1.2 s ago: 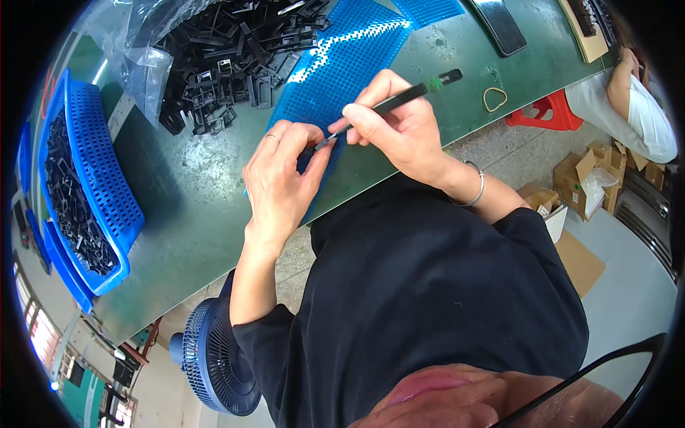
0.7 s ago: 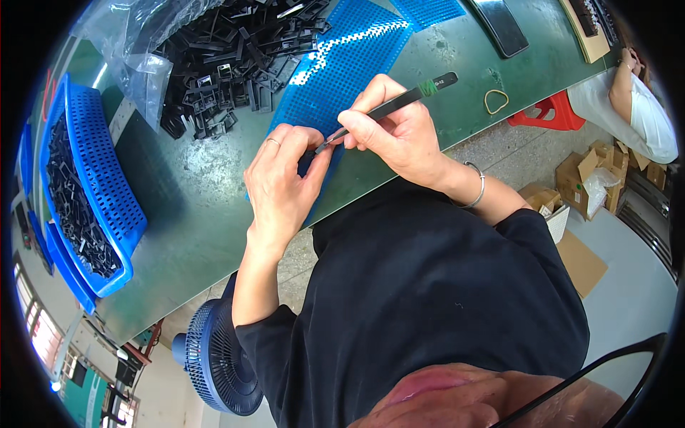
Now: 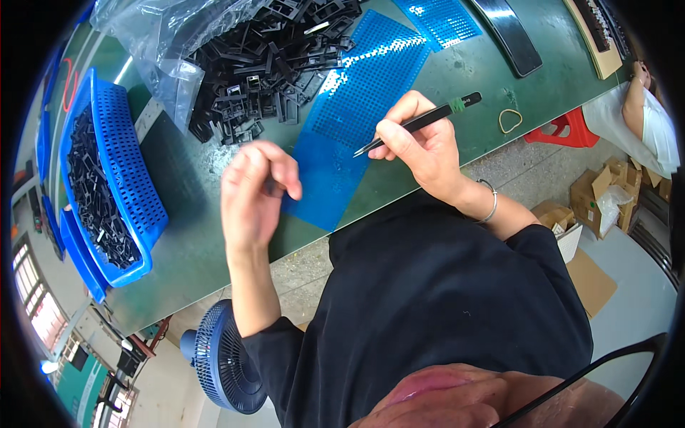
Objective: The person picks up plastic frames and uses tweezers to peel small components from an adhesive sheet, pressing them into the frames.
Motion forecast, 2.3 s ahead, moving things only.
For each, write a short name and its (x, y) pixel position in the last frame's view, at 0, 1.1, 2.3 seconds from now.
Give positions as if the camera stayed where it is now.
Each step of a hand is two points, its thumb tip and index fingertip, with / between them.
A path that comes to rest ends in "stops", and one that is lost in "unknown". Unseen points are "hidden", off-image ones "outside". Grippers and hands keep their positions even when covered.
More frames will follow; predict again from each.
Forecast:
left hand: (249, 150)/(280, 156) (335, 151)/(342, 136) (337, 154)/(346, 140)

